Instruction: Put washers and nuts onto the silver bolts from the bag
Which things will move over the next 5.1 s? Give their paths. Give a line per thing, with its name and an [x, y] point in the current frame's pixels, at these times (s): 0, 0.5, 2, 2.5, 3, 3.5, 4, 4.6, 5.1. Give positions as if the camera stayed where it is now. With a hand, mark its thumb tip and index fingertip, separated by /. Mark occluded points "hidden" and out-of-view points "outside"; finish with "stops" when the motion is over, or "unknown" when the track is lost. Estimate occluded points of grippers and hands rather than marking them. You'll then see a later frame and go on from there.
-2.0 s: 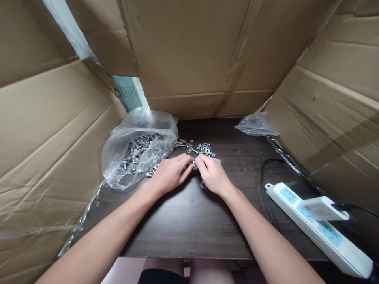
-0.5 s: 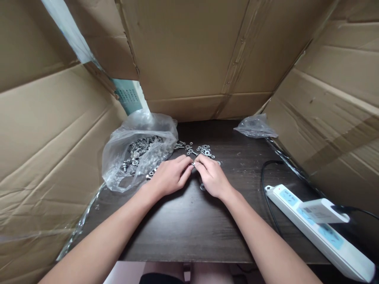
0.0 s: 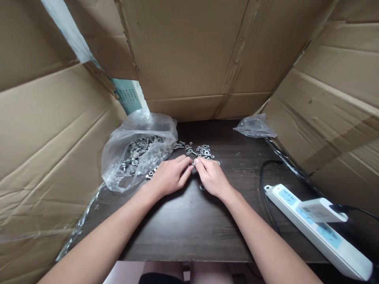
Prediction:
right hand: [195, 160]/[200, 172] [195, 161]/[199, 172] [196, 160]/[200, 170] [197, 165]/[196, 167] stops

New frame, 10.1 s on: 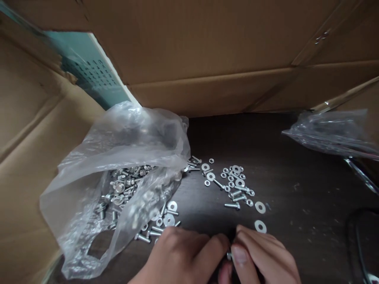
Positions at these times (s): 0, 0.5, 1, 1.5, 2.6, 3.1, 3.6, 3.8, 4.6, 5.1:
left hand: [226, 256]/[227, 252] [224, 263]/[226, 254] [224, 264]/[225, 251] [223, 260]/[225, 248] [223, 263]/[226, 247] [222, 260]/[224, 242] [222, 258]/[224, 243] [222, 259]/[224, 242] [221, 259]/[222, 244] [221, 265]/[220, 252]

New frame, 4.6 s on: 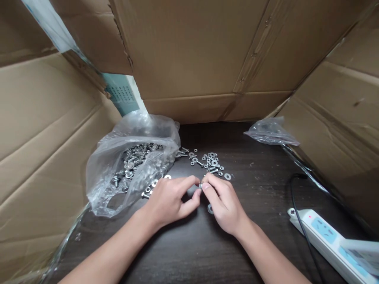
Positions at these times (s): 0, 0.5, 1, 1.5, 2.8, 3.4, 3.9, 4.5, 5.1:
large flat silver washer: [211, 209] [211, 209] [211, 209] [211, 209] [214, 212] [213, 209] [208, 193] [203, 190] [204, 189]
left hand: [196, 191]/[198, 186] [196, 194]/[196, 191] [197, 197]/[194, 196] [147, 151]/[141, 155] [207, 206]/[205, 209] [210, 203]/[206, 198] [208, 195]/[203, 190] [204, 191]/[198, 188] [203, 192]/[200, 188]
right hand: [203, 182]/[208, 196] [202, 182]/[208, 199] [201, 181]/[209, 199] [221, 177]/[213, 188] [219, 166]/[217, 173] [214, 179]/[210, 177] [213, 177]/[209, 175] [209, 175]/[206, 174] [211, 176]/[209, 176]

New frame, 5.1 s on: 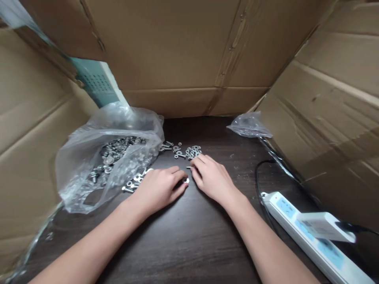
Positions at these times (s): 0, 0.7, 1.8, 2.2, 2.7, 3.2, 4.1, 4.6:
large flat silver washer: [187, 181] hidden [177, 169] [178, 170] [177, 167] [178, 168] hidden hidden
silver bolt: [189, 167] [186, 170] [181, 168] [182, 171] [178, 168] [179, 169] [181, 165] hidden
left hand: [185, 183]/[183, 180] [175, 176]/[177, 177] [174, 172]/[177, 168] [174, 169]/[178, 167] [176, 168]/[181, 165] [177, 167]/[181, 164] [183, 166]/[181, 165] [178, 177]/[181, 177]
right hand: [193, 168]/[191, 168] [190, 171]/[188, 171] [185, 171]/[183, 172] [183, 173]/[181, 175] [181, 173]/[180, 173] [180, 174]/[180, 172] [185, 170]/[182, 169] [189, 165]/[186, 162]

